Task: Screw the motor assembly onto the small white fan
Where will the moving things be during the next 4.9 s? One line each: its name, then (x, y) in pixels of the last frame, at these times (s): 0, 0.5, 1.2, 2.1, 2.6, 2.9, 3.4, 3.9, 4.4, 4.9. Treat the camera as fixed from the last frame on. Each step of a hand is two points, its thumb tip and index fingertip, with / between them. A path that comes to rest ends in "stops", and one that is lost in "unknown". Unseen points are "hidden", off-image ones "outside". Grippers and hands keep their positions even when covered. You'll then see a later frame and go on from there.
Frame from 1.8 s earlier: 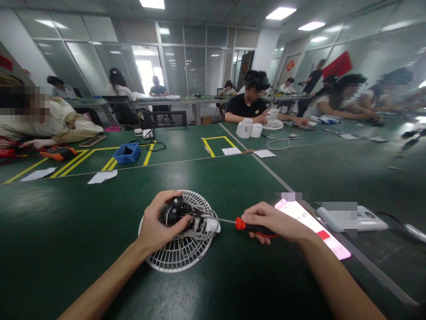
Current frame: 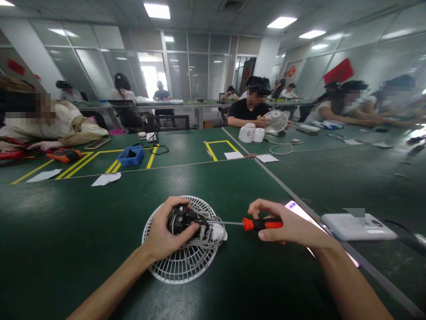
red and black screwdriver: (248, 225) (248, 225) (247, 224) (245, 216) (245, 216) (242, 213) (243, 212) (244, 213) (244, 214) (242, 211)
right hand: (254, 235)/(250, 216) (254, 228)/(246, 214) (252, 234)/(255, 222) (251, 213)/(255, 212) (262, 219)/(252, 190) (250, 200)/(249, 193) (258, 203)/(256, 185) (262, 218)/(252, 186) (267, 216)/(254, 185) (256, 200)/(255, 187)

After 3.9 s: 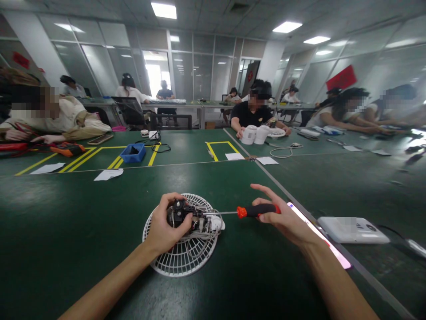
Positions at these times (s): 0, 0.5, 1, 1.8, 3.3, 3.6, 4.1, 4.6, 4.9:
right hand: (259, 217)/(251, 186) (264, 215)/(253, 185) (254, 200)/(254, 188) (250, 200)/(249, 195) (248, 199)/(255, 204) (249, 195)/(255, 210) (253, 194)/(256, 208) (254, 197)/(258, 200) (260, 209)/(260, 197)

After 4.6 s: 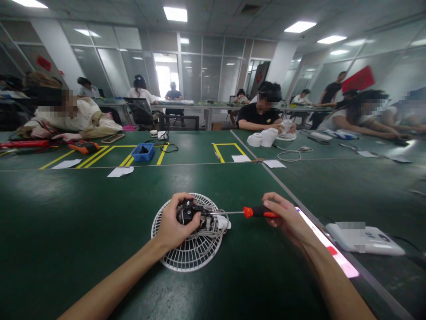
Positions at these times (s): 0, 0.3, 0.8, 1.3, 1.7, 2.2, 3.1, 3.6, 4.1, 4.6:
right hand: (261, 200)/(265, 203) (267, 212)/(267, 201) (260, 200)/(254, 204) (262, 200)/(254, 206) (263, 213)/(257, 203) (258, 208)/(251, 200) (262, 214)/(258, 198) (260, 206)/(256, 196) (262, 199)/(254, 197) (267, 201)/(259, 196)

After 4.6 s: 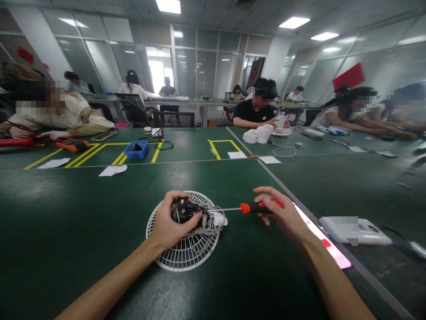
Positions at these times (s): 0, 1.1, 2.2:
right hand: (263, 197)/(255, 192) (256, 204)/(250, 197) (257, 207)/(255, 197)

